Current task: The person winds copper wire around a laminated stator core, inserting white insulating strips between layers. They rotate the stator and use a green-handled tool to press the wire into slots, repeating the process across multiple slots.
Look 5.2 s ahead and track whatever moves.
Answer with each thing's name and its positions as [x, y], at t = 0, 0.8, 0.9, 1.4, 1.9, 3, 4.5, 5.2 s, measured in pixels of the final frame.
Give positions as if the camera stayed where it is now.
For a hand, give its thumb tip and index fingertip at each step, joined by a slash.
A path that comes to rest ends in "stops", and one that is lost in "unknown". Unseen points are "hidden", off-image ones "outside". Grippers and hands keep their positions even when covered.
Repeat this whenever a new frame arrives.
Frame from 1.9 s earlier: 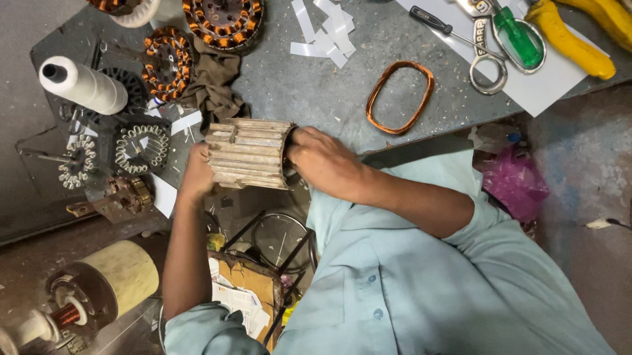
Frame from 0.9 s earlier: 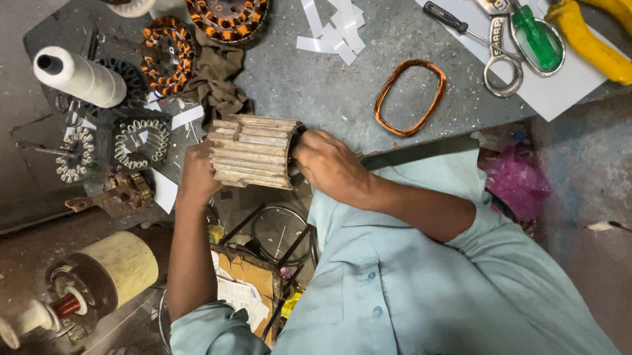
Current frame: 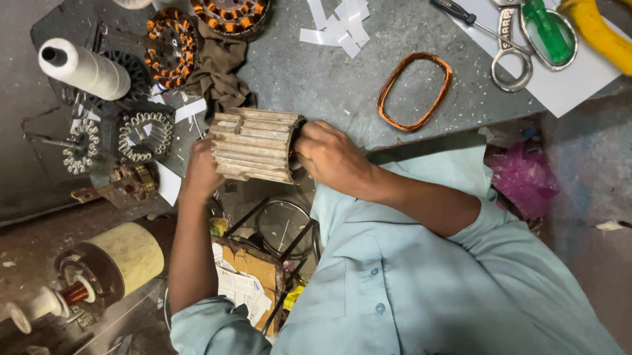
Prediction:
left hand: [238, 157]/[240, 149] [231, 153]/[220, 144] [233, 169]/[208, 148] [222, 170]/[219, 150] [233, 157]/[230, 144] [232, 258]/[223, 228] [285, 157]/[272, 147] [320, 170]/[306, 158]
right hand: [302, 154]/[300, 153] [302, 157]/[300, 152] [302, 160]/[303, 157] [302, 159]/[301, 158] [326, 158]/[313, 156] [360, 200]/[352, 192] [500, 188]/[485, 179] [366, 3]/outside

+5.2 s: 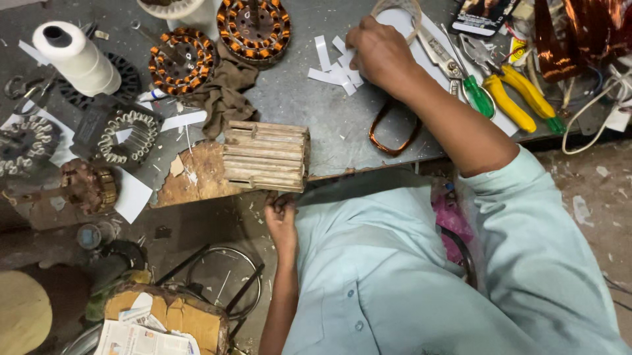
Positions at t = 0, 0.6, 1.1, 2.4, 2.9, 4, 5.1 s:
ribbed metal stator housing: [266, 156] [266, 156] [266, 156] [266, 156] [266, 156] [255, 164] [248, 166]
white insulating strip: hidden hidden [351, 207] [349, 213] [343, 228] hidden hidden
left hand: [291, 202]/[277, 190] [346, 229]/[332, 199] [337, 214]/[338, 205] [340, 221]/[341, 211] [333, 236]/[331, 231] [227, 177]/[226, 170] [220, 184]/[216, 174]
right hand: [353, 63]/[352, 47] [388, 201]/[369, 195] [352, 212]/[353, 201] [354, 218]/[352, 206] [352, 228]/[350, 220] [303, 175]/[309, 176] [299, 176]/[304, 176]

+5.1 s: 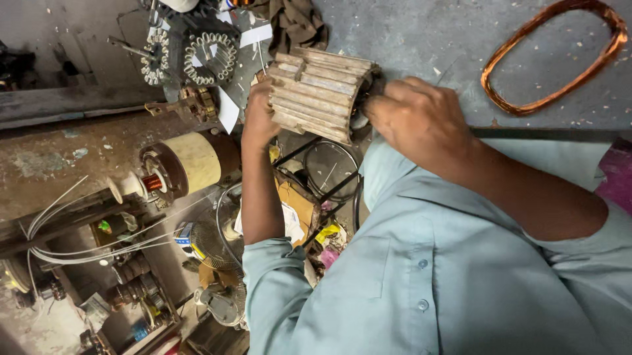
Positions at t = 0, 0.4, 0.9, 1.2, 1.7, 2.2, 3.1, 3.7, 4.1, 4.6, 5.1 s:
ribbed metal stator housing: [319, 95] [316, 97] [304, 99] [304, 99] [319, 87] [332, 83] [345, 82] stops
thin dark pressing tool: hidden hidden hidden hidden hidden [400, 108] [415, 109] [417, 105] [410, 106] [401, 108] [389, 97]
left hand: [299, 105]/[295, 94] [295, 103]/[294, 94] [278, 110]/[280, 100] [283, 91]/[278, 64] [274, 92]/[281, 67] [322, 107]/[307, 70] [317, 84]/[314, 74] [318, 89]/[314, 77] stops
right hand: [371, 117]/[377, 117] [393, 130]/[369, 114] [376, 130]/[366, 119] [386, 110]/[388, 106] [374, 119]/[379, 123] [387, 104]/[383, 95] [385, 109]/[388, 100] [393, 101]/[394, 94] [384, 111]/[386, 104] [388, 110]/[389, 95] [389, 101]/[385, 90]

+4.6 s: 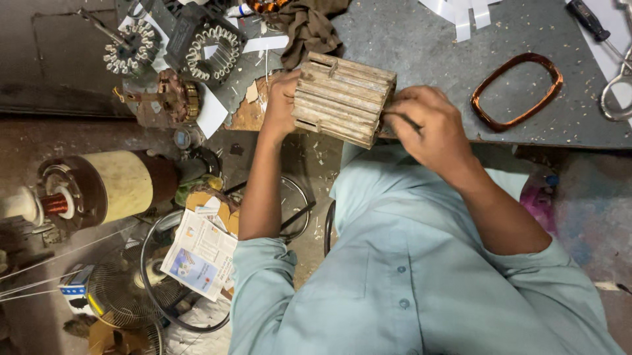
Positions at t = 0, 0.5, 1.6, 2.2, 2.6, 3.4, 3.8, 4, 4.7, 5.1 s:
thin dark pressing tool: [405, 119] [393, 110] [403, 136] hidden hidden hidden hidden hidden hidden hidden
left hand: [321, 100]/[321, 90] [323, 102]/[320, 91] [318, 104]/[315, 92] [323, 102]/[322, 90] [304, 99]/[311, 86] [319, 108]/[323, 96] [311, 112]/[321, 104] [315, 109]/[322, 99] [318, 112]/[326, 101] [321, 109]/[319, 99]
right hand: [393, 121]/[396, 107] [393, 114]/[391, 104] [393, 129]/[396, 123] [466, 197]/[462, 194] [376, 125]/[378, 113] [378, 106]/[386, 97] [378, 109]/[387, 104] [378, 108]/[389, 105] [396, 111]/[392, 100] [377, 106]/[385, 104]

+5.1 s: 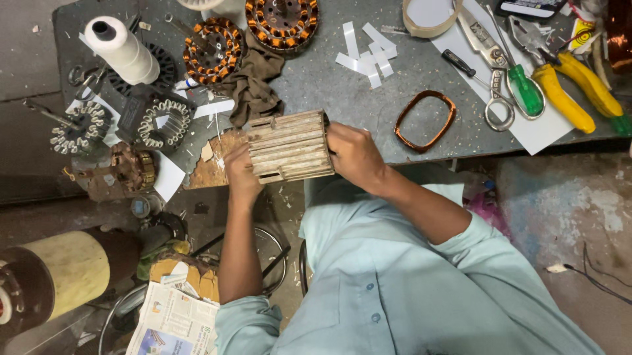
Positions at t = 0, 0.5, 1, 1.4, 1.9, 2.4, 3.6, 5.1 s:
ribbed metal stator housing: [290, 147] [290, 146] [290, 146] [291, 150] [290, 150] [290, 150] [289, 151] [268, 164]
left hand: [273, 157]/[270, 149] [273, 160]/[275, 150] [269, 154]/[276, 148] [273, 155]/[282, 146] [256, 157]/[272, 148] [259, 158]/[266, 149] [276, 161]/[274, 150] [216, 162]/[235, 155]
right hand: [321, 147]/[327, 144] [325, 146]/[320, 133] [329, 156]/[319, 149] [331, 164]/[319, 159] [332, 163]/[318, 159] [335, 161]/[320, 147] [331, 154]/[330, 145] [323, 151]/[324, 144]

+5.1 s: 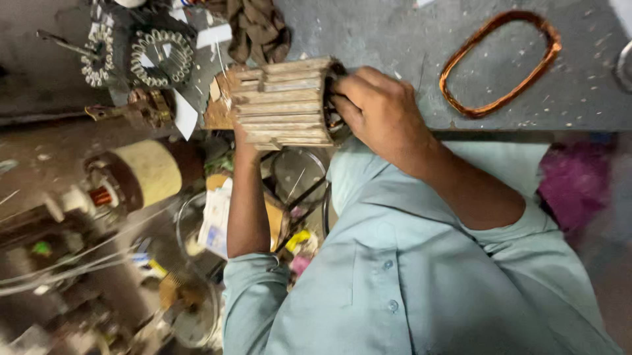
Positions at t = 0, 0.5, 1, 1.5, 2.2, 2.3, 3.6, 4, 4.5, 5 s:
ribbed metal stator housing: [286, 104] [280, 113] [287, 89] [298, 81] [300, 79] [300, 79] [302, 78] [302, 76] [300, 78] [299, 82]
left hand: [239, 92]/[261, 83] [237, 107]/[241, 91] [244, 79]/[268, 70] [282, 89]/[274, 57] [278, 91]/[276, 68] [284, 87]/[283, 64] [283, 91]/[282, 70] [270, 58]/[289, 49] [286, 92]/[281, 68] [276, 96]/[275, 71]
right hand: [340, 101]/[341, 91] [343, 106]/[341, 100] [333, 87]/[331, 65] [337, 84]/[332, 60] [336, 82]/[333, 54] [334, 78]/[332, 52] [337, 82]/[332, 56] [336, 85]/[330, 58] [335, 77]/[336, 55] [332, 84]/[330, 55]

